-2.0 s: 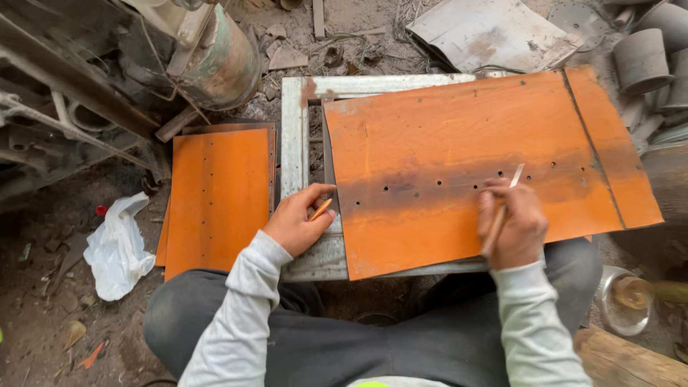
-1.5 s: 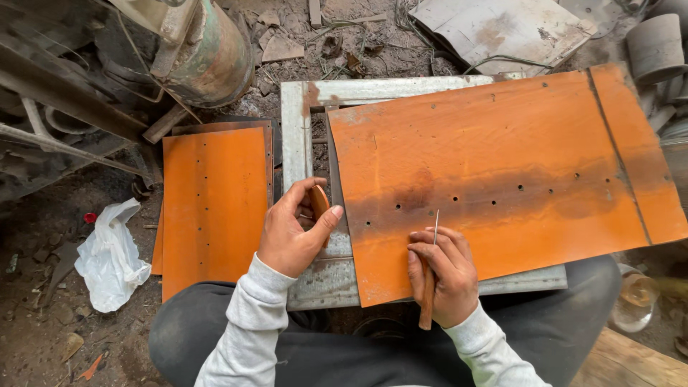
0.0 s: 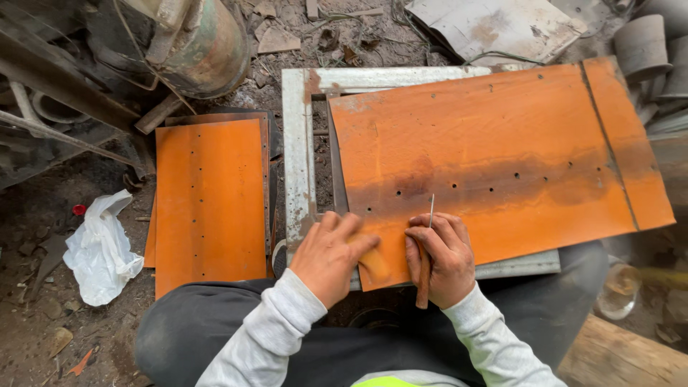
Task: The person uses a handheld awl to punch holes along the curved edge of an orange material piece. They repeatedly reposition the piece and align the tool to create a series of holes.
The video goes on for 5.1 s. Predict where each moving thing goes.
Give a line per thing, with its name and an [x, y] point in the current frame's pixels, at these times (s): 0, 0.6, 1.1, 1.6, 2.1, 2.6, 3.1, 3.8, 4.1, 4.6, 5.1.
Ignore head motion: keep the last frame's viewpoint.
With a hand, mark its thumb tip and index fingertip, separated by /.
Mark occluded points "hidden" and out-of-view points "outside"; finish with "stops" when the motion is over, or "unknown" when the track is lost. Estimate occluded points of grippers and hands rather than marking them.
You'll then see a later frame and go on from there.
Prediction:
small curved orange template piece: [371, 261] [380, 248] [370, 254] [367, 246] [368, 241] stops
wooden-handled awl: [426, 258] [426, 265] [397, 283] [397, 280] [393, 273] stops
left hand: [350, 260]/[372, 238] [395, 270]/[361, 214] [342, 226]/[338, 207] [350, 225]/[344, 218] [352, 223]/[346, 224] [353, 221]/[346, 224] [353, 221]/[346, 223] [352, 223]/[346, 226] [352, 223]/[346, 226] [333, 223]/[337, 219] [349, 232]/[348, 228]
right hand: [411, 235]/[411, 229] [405, 248]/[406, 235] [367, 286]/[380, 249] [374, 279]/[374, 250] [369, 271]/[372, 241] stops

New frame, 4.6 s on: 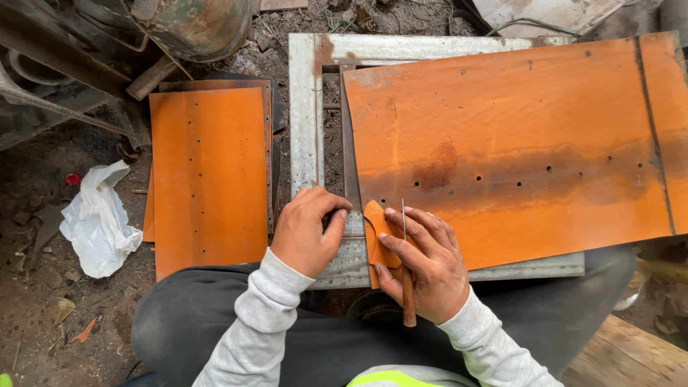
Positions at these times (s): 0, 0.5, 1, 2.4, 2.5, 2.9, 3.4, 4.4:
wooden-handled awl: [407, 270] [406, 271] [407, 270] [404, 271] [403, 270] [403, 268] [401, 270] [428, 213]
left hand: [342, 213]/[347, 209] [360, 224]/[359, 219] [359, 223]/[359, 220] [338, 222]/[344, 211] [345, 229]/[352, 214] [354, 233]/[361, 216] [374, 250]/[375, 223] [377, 265]/[375, 228]
right hand: [381, 266]/[384, 236] [380, 267]/[382, 236] [380, 267]/[382, 237] [377, 267]/[381, 239] [377, 266]/[381, 238] [377, 264]/[380, 236] [379, 267]/[379, 237] [400, 203]/[389, 202]

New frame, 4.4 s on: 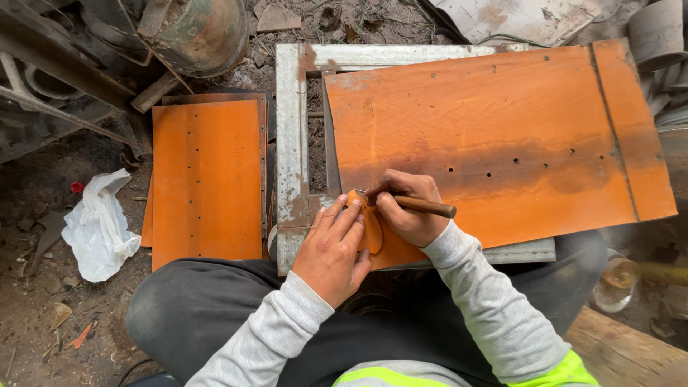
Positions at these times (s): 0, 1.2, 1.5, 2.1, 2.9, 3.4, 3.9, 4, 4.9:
small curved orange template piece: [365, 221] [365, 226] [365, 226] [370, 227] [371, 221] [371, 227] [360, 212] [360, 211] [362, 204]
wooden-handled awl: [409, 202] [422, 283] [409, 306] [421, 311] [409, 291] [440, 295] [384, 147] [359, 139] [358, 136]
left hand: [363, 252]/[360, 217] [364, 255]/[359, 218] [363, 254]/[359, 219] [359, 247]/[370, 229] [357, 248]/[371, 226] [355, 252]/[370, 228] [386, 246]/[373, 226] [388, 244]/[376, 228] [389, 238]/[379, 226]
right hand: [383, 193]/[373, 193] [403, 259]/[393, 254] [396, 281]/[389, 275] [398, 291]/[386, 283] [385, 273]/[377, 266] [415, 276]/[407, 272] [366, 174]/[367, 178] [350, 168]/[354, 170] [345, 168]/[350, 172]

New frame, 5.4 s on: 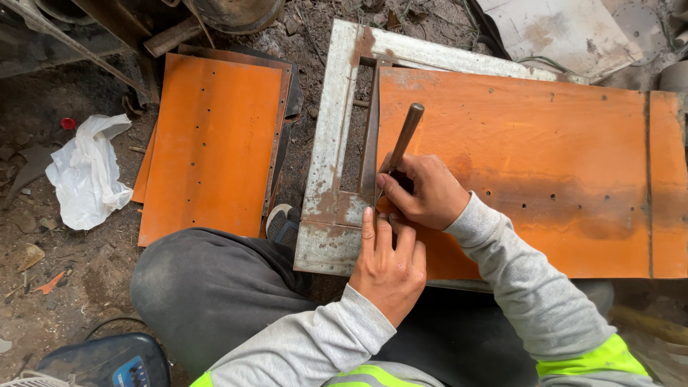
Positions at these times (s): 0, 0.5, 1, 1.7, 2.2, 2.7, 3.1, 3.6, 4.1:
small curved orange template piece: [388, 219] [388, 218] [399, 222] [395, 221] [400, 222] [400, 219] [397, 218] [395, 221] [393, 232]
wooden-handled awl: [400, 148] [411, 150] [436, 258] [427, 256] [433, 152] [417, 152] [425, 152] [431, 155] [435, 268]
left hand: [411, 257]/[402, 240] [408, 255]/[402, 245] [406, 252]/[406, 241] [407, 255]/[405, 242] [405, 253]/[405, 246] [406, 252]/[406, 246] [407, 252]/[407, 247] [404, 252]/[404, 246] [396, 257]/[394, 221]
right hand: [380, 181]/[384, 181] [385, 178]/[389, 180] [419, 230]/[422, 219] [412, 234]/[416, 218] [404, 173]/[403, 183] [392, 182]/[392, 186] [399, 174]/[399, 181] [406, 174]/[404, 179] [408, 248]/[411, 228]

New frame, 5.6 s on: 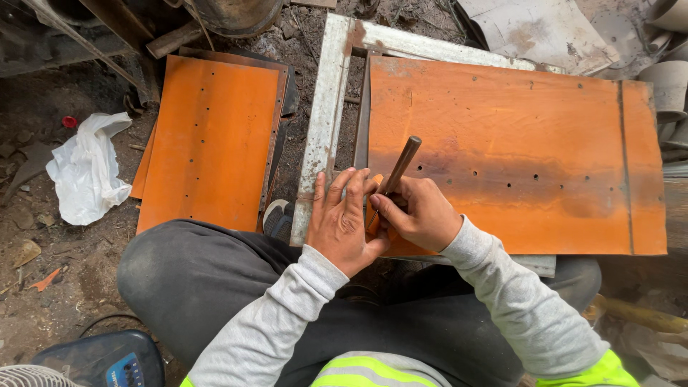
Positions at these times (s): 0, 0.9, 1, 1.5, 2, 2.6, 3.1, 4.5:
small curved orange template piece: [374, 205] [375, 208] [380, 211] [364, 228] [301, 248] [419, 226] [417, 214] [417, 209]
wooden-handled awl: [396, 175] [397, 202] [461, 216] [496, 231] [494, 232] [479, 241] [445, 254] [441, 249]
left hand: [382, 234]/[367, 171] [384, 233]/[360, 169] [383, 231]/[367, 171] [380, 252]/[367, 224] [281, 232]/[287, 225] [422, 186]/[443, 182] [375, 184]/[385, 177] [399, 194]/[402, 183]
right hand: [376, 199]/[371, 195] [391, 210]/[383, 200] [421, 208]/[415, 199] [472, 212]/[462, 206] [469, 213]/[459, 207] [457, 221]/[456, 216] [417, 249]/[424, 228] [409, 245]/[423, 220]

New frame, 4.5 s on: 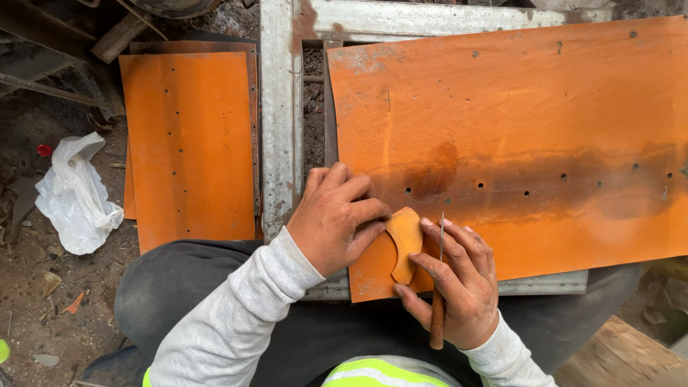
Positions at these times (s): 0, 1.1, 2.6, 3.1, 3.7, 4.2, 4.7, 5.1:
left hand: [382, 228]/[384, 214] [369, 224]/[373, 212] [356, 229]/[374, 221] [350, 224]/[369, 219] [351, 237]/[376, 225] stops

